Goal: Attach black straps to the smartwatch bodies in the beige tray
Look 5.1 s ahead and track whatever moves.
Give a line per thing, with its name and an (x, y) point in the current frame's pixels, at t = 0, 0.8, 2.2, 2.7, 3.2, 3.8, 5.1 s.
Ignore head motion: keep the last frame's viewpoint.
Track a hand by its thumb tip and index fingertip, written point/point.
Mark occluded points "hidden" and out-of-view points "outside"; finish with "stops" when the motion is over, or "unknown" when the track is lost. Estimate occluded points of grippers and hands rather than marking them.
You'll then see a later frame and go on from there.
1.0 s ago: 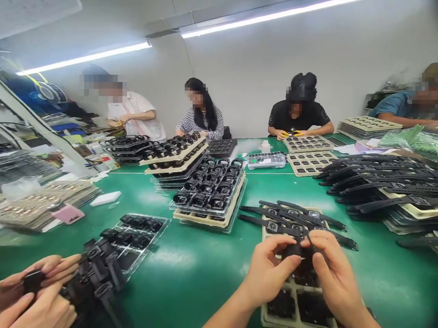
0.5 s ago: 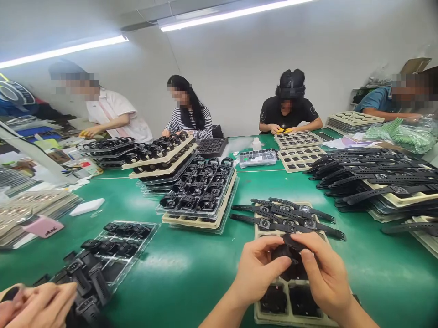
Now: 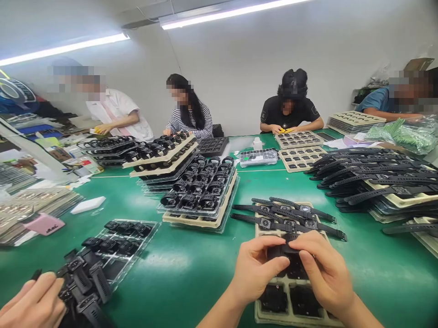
black smartwatch with strap: (286, 250) (283, 245) (287, 243) (286, 243) (292, 252) (303, 260) (317, 242)
left hand: (291, 262)/(286, 244) (287, 251)/(282, 240) (286, 251)/(282, 241) (284, 250)/(280, 240) (285, 250)/(291, 249) (282, 260)/(291, 264) (260, 234)/(270, 231)
right hand: (301, 254)/(289, 248) (299, 248)/(288, 244) (295, 248)/(288, 247) (294, 247)/(285, 243) (291, 252)/(282, 244) (285, 256)/(283, 259) (312, 239)/(309, 241)

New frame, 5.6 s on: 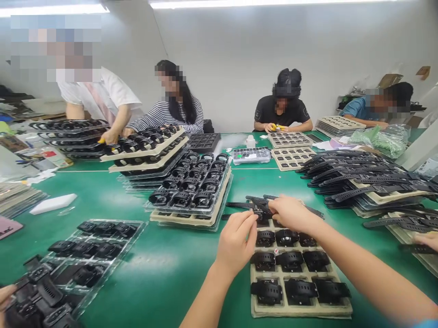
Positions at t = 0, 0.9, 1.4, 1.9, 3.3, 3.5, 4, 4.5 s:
black smartwatch with strap: (261, 213) (252, 236) (265, 233) (299, 252) (286, 244) (284, 245) (289, 256) (293, 288)
left hand: (253, 225)/(261, 218) (235, 200)/(243, 202) (247, 205)/(253, 208) (291, 258)/(296, 244) (270, 233)/(278, 229) (270, 231)/(276, 227) (279, 238)/(286, 235) (286, 239)/(285, 264)
right hand: (270, 214)/(272, 215) (279, 266)/(272, 253) (292, 241)/(290, 238) (297, 244)/(291, 258) (287, 248)/(282, 242) (284, 249)/(278, 241) (281, 247)/(278, 243) (287, 235)/(291, 256)

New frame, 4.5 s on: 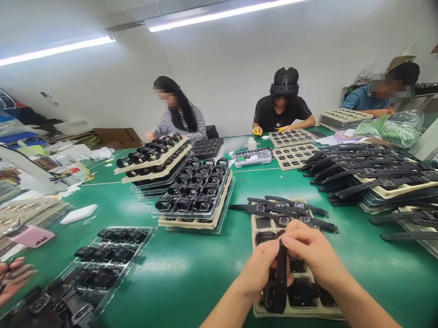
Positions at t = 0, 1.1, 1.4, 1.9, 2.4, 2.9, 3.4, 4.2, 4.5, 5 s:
black smartwatch with strap: (276, 287) (284, 270) (285, 270) (287, 244) (288, 243) (273, 242) (281, 249) (282, 240) (284, 241) (287, 253)
left hand: (280, 239)/(281, 264) (282, 253)/(294, 276) (281, 255)/(295, 275) (285, 256)/(290, 237) (279, 257)/(292, 247) (264, 231)/(264, 229) (265, 241)/(275, 237) (282, 246)/(278, 234) (285, 247)/(285, 237) (286, 255)/(285, 243)
right hand: (281, 235)/(286, 256) (283, 206)/(282, 218) (282, 205)/(282, 217) (289, 232)/(283, 238) (296, 231)/(286, 233) (276, 254)/(269, 227) (276, 250)/(273, 244) (288, 238)/(285, 240) (285, 240)/(281, 243) (302, 240)/(291, 222)

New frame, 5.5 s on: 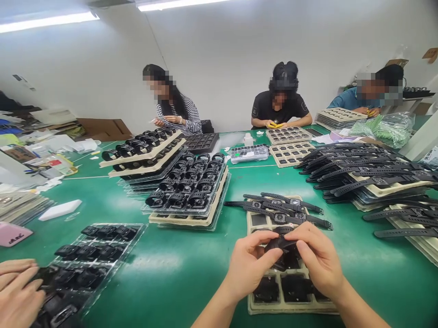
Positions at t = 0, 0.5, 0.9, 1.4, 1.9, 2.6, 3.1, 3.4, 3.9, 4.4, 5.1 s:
black smartwatch with strap: (281, 248) (278, 246) (278, 243) (277, 243) (279, 244) (288, 260) (292, 261) (293, 262) (272, 220) (253, 219) (256, 221)
black smartwatch with strap: (280, 217) (280, 217) (280, 217) (280, 217) (280, 217) (280, 217) (280, 217) (280, 217) hidden hidden (275, 195)
left hand: (283, 251)/(280, 239) (281, 250)/(279, 233) (281, 247)/(278, 237) (280, 247)/(277, 238) (282, 246)/(279, 237) (284, 255)/(280, 257) (277, 257)/(284, 251) (272, 255)/(281, 254) (241, 228)/(246, 218) (243, 228)/(251, 223) (244, 224)/(252, 221)
right hand: (297, 243)/(284, 240) (291, 244)/(279, 239) (286, 244)/(277, 240) (283, 245)/(279, 245) (286, 241)/(277, 236) (285, 251)/(279, 248) (279, 251)/(279, 250) (285, 248)/(287, 249) (275, 215)/(271, 209) (266, 216)/(259, 210) (290, 198)/(293, 200)

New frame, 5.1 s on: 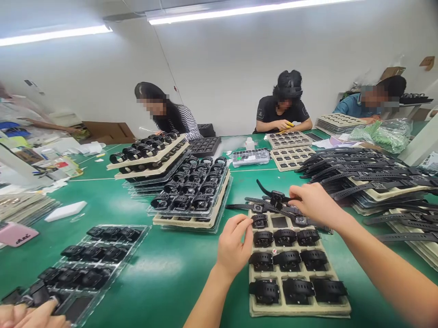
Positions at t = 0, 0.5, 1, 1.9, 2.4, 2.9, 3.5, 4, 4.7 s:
black smartwatch with strap: (277, 198) (281, 229) (270, 237) (250, 241) (259, 246) (257, 248) (256, 215) (264, 218) (263, 219)
black watch screen cover: hidden hidden hidden hidden hidden hidden (291, 203) (267, 221) (266, 221)
left hand: (247, 226)/(255, 223) (268, 240)/(267, 212) (265, 219)/(267, 222) (243, 217)/(259, 223) (272, 240)/(268, 238) (272, 243)/(267, 244) (245, 190)/(260, 202) (251, 194)/(267, 206) (251, 196)/(271, 207)
right hand: (291, 201)/(294, 203) (295, 231)/(303, 230) (282, 232)/(285, 207) (284, 231)/(279, 237) (276, 240)/(275, 236) (277, 248)/(277, 247) (299, 202)/(297, 203) (276, 214)/(273, 218) (273, 216)/(271, 220)

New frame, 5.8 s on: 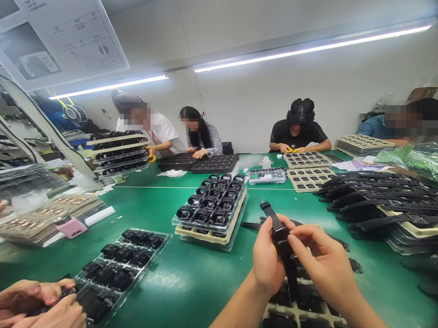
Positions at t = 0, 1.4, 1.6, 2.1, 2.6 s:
black smartwatch with strap: (281, 239) (277, 250) (297, 259) (298, 260) (302, 265)
black watch screen cover: (283, 241) (279, 252) hidden hidden hidden
left hand: (270, 215)/(290, 229) (277, 228)/(277, 230) (286, 250)/(283, 236) (295, 269)/(299, 248) (305, 277)/(301, 250)

